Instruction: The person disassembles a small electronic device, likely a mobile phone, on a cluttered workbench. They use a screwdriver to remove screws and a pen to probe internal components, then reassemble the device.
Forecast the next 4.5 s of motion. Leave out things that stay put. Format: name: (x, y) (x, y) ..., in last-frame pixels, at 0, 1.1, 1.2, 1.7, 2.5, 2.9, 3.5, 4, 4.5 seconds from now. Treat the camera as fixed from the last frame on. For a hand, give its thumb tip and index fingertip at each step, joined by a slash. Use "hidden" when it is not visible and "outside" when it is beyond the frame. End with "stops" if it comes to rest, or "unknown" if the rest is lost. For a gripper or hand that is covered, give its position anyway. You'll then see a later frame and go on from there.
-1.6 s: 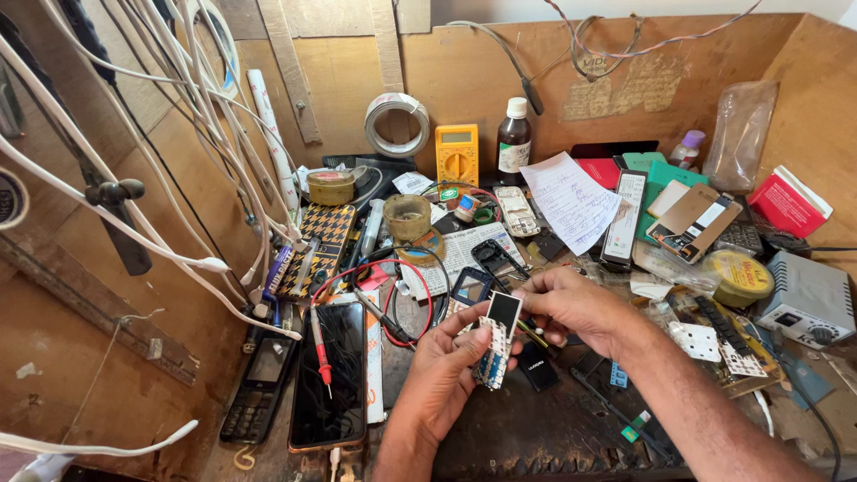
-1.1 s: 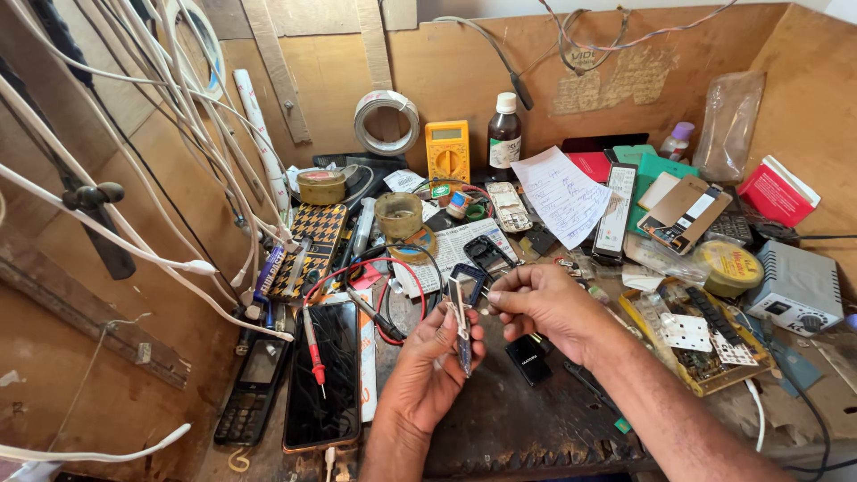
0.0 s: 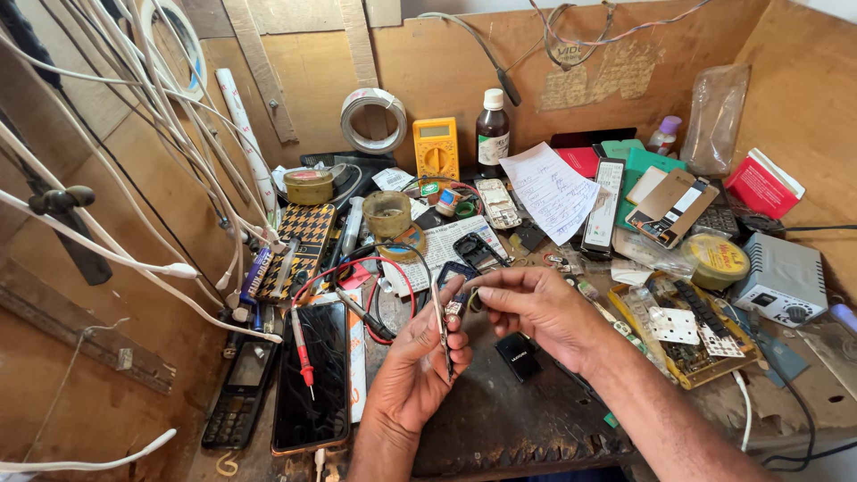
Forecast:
phone circuit board with screen and white keypad sheet: (445, 328) (488, 326) (487, 325) (477, 310) (475, 309) (474, 310) (471, 308) (484, 311) (500, 316)
left hand: (437, 322)/(456, 282) (479, 314)/(468, 286) (480, 312)/(471, 288) (468, 309)/(464, 284) (475, 334)/(465, 286) (472, 339)/(464, 287) (471, 322)/(458, 285) (478, 325)/(471, 297) (485, 322)/(491, 304)
right hand: (487, 294)/(472, 290) (530, 269)/(526, 257) (539, 271)/(535, 258) (560, 288)/(555, 281) (495, 324)/(490, 300) (499, 336)/(482, 318) (519, 354)/(477, 327) (520, 316)/(519, 279) (510, 329)/(499, 284)

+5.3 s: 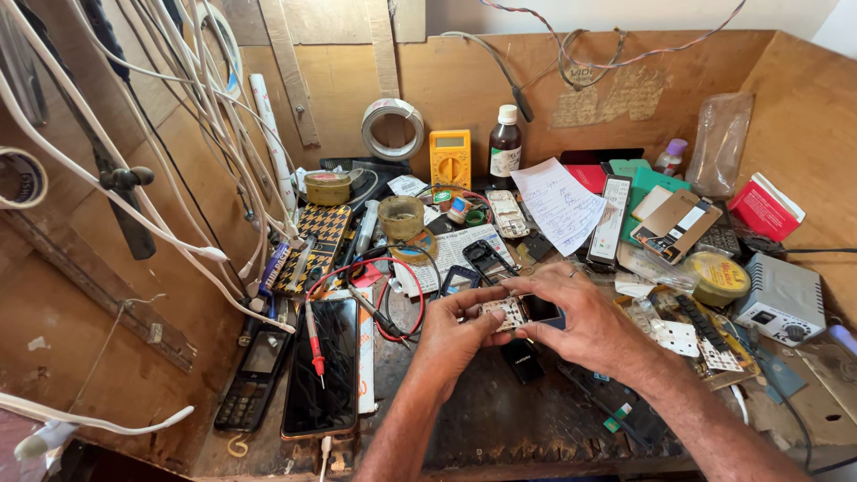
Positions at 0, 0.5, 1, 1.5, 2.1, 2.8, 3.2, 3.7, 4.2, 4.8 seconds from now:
phone circuit board with screen and white keypad sheet: (520, 312) (521, 316) (524, 317) (524, 316) (526, 317) (527, 318) (525, 319) (526, 321) (559, 292) (591, 277)
left hand: (501, 312)/(507, 293) (494, 310)/(481, 283) (499, 307)/(480, 282) (499, 307)/(474, 283) (516, 316)/(489, 283) (519, 320)/(490, 284) (509, 313)/(481, 282) (503, 309)/(481, 285) (468, 282)/(474, 286) (483, 264)/(475, 262)
right hand: (523, 335)/(510, 285) (516, 342)/(510, 295) (520, 339)/(515, 299) (517, 341)/(514, 300) (522, 340)/(520, 301) (523, 340)/(524, 302) (517, 341)/(522, 305) (519, 343)/(521, 306) (544, 313)/(551, 282) (583, 297)/(589, 270)

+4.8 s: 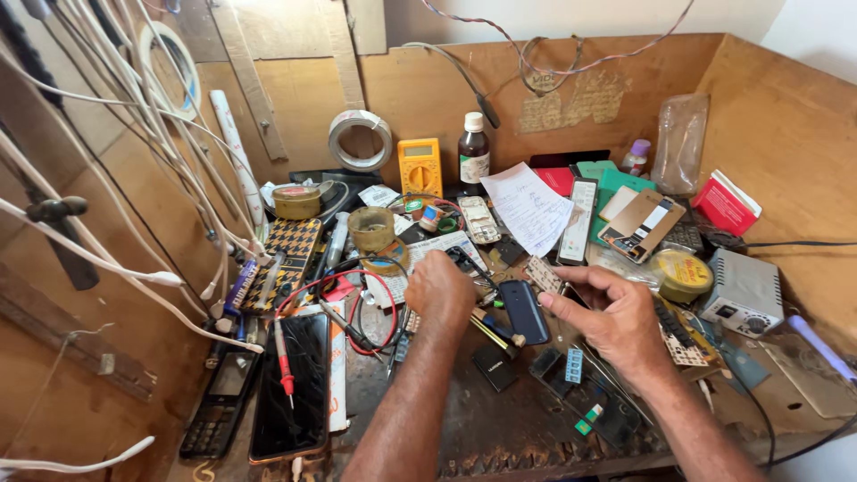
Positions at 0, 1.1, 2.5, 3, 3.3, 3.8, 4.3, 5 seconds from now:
phone circuit board with screen and white keypad sheet: (554, 283) (538, 280) (457, 347) (446, 347) (451, 338) (515, 290) (479, 327) (459, 340)
black phone housing frame: (467, 266) (460, 294) (432, 364) (423, 365) (428, 359) (445, 351) (450, 352) (443, 355)
left hand: (453, 273)/(444, 271) (438, 292)/(443, 289) (405, 364)/(406, 331) (403, 368)/(407, 334) (403, 368)/(404, 333) (404, 366)/(404, 331) (412, 357)/(411, 328) (426, 361)/(420, 322)
right hand: (547, 304)/(553, 276) (535, 304)/(537, 274) (448, 372)/(445, 329) (435, 374)/(435, 335) (442, 364)/(440, 327) (513, 313)/(511, 285) (473, 353)/(472, 319) (455, 364)/(449, 325)

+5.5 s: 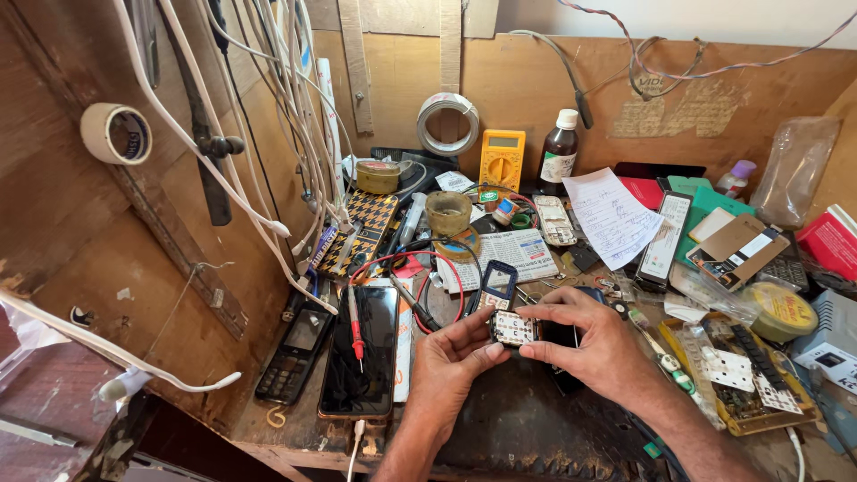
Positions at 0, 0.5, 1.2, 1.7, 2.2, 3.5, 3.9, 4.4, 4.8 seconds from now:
left hand: (499, 346)/(495, 310) (499, 348)/(493, 310) (501, 358)/(495, 316) (501, 357)/(494, 318) (495, 353)/(494, 316) (493, 351)/(490, 315) (487, 342)/(496, 319) (486, 335)/(494, 318) (486, 335)/(493, 320)

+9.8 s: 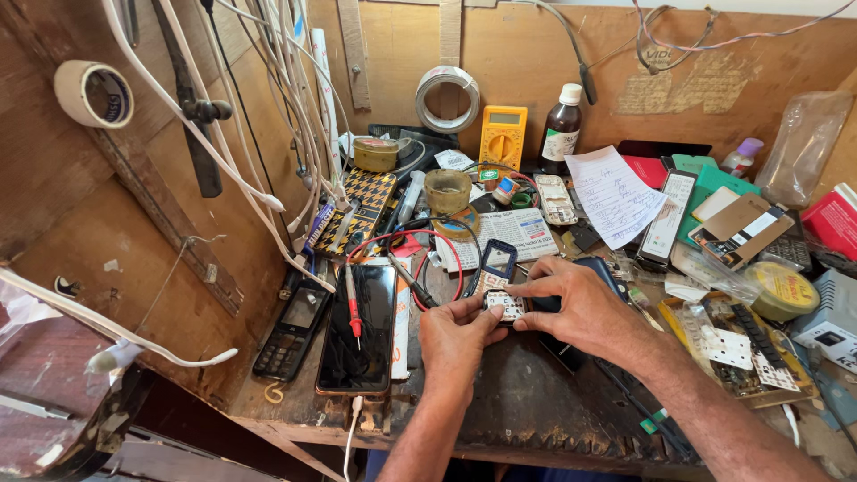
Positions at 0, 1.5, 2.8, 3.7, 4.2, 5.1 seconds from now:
phone circuit board with screen and white keypad sheet: (524, 305) (538, 316) (543, 318) (552, 325) stops
black phone housing frame: (522, 311) (540, 325) (543, 327) (553, 334) stops
left hand: (497, 307)/(490, 296) (508, 308)/(505, 295) (516, 307)/(499, 289) (531, 301)/(525, 300) stops
right hand: (520, 328)/(506, 290) (515, 302)/(516, 299) (526, 296)/(526, 293) (524, 290)/(525, 289) (529, 279)/(525, 282) (521, 285)/(523, 289)

